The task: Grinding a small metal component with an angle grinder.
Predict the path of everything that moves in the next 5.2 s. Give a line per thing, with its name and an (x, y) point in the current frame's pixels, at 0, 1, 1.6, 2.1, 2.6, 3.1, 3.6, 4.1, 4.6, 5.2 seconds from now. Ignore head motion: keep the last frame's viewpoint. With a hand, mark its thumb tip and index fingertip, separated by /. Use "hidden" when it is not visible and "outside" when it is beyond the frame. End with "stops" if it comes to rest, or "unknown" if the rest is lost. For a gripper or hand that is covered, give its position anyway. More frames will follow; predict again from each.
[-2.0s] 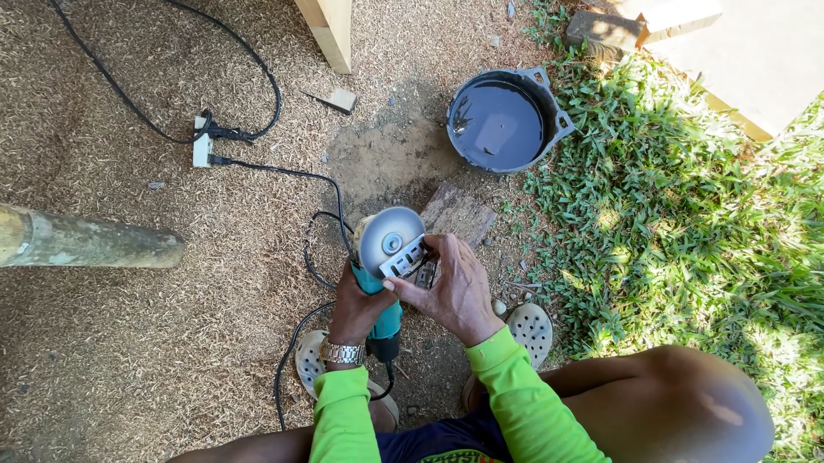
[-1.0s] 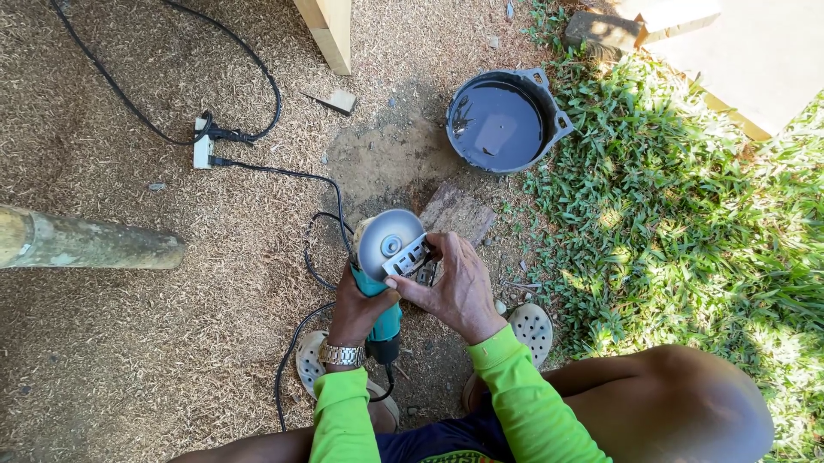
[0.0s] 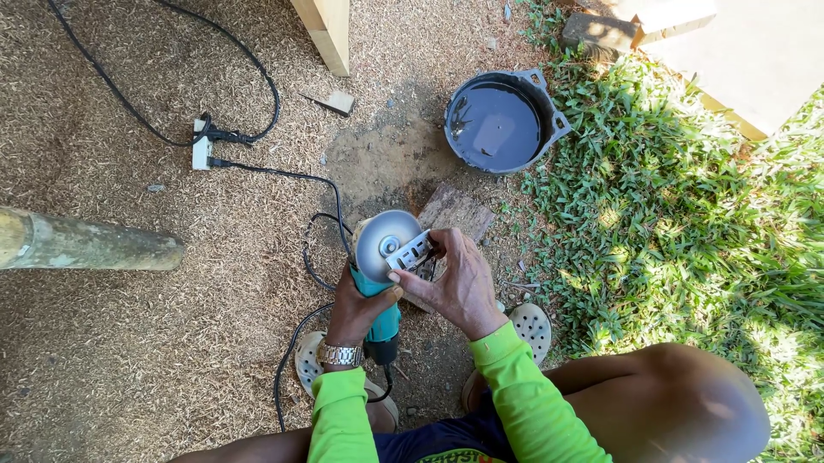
teal angle grinder: (377, 280) (375, 281) (373, 277) (375, 276) (375, 278) (376, 280) (376, 281) (369, 275) stops
small slotted metal component: (411, 252) (418, 248) (399, 259) (398, 258) (404, 257) (408, 253) (413, 250) (454, 234) stops
left hand: (399, 290)/(378, 252) (396, 289)/(375, 252) (393, 285)/(370, 249) (396, 285)/(372, 250) (394, 289)/(373, 250) (396, 290)/(372, 253) (396, 291)/(374, 254) (387, 284)/(368, 247) stops
right hand: (392, 280)/(433, 238) (399, 276)/(440, 235) (382, 291)/(424, 242) (382, 289)/(425, 241) (385, 286)/(427, 239) (390, 283)/(430, 239) (396, 277)/(436, 235) (465, 237)/(435, 227) (485, 222)/(436, 229) (480, 220)/(441, 226)

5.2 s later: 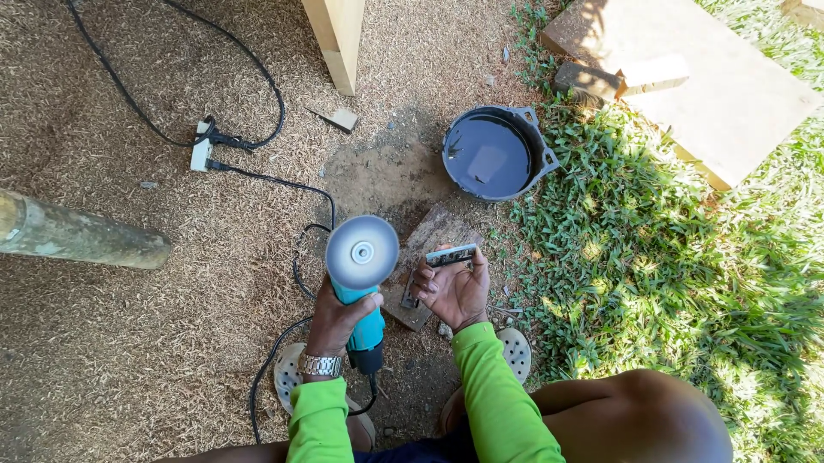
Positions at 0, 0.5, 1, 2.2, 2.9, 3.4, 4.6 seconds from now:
small slotted metal component: (452, 255) (450, 257) (457, 262) (463, 255) (456, 251) (461, 247) (469, 231)
right hand: (477, 244)/(440, 247) (477, 246)/(442, 252) (479, 256)/(449, 258) (488, 255)/(454, 245) (479, 248)/(453, 239) (481, 242)/(456, 238) (498, 234)/(453, 230)

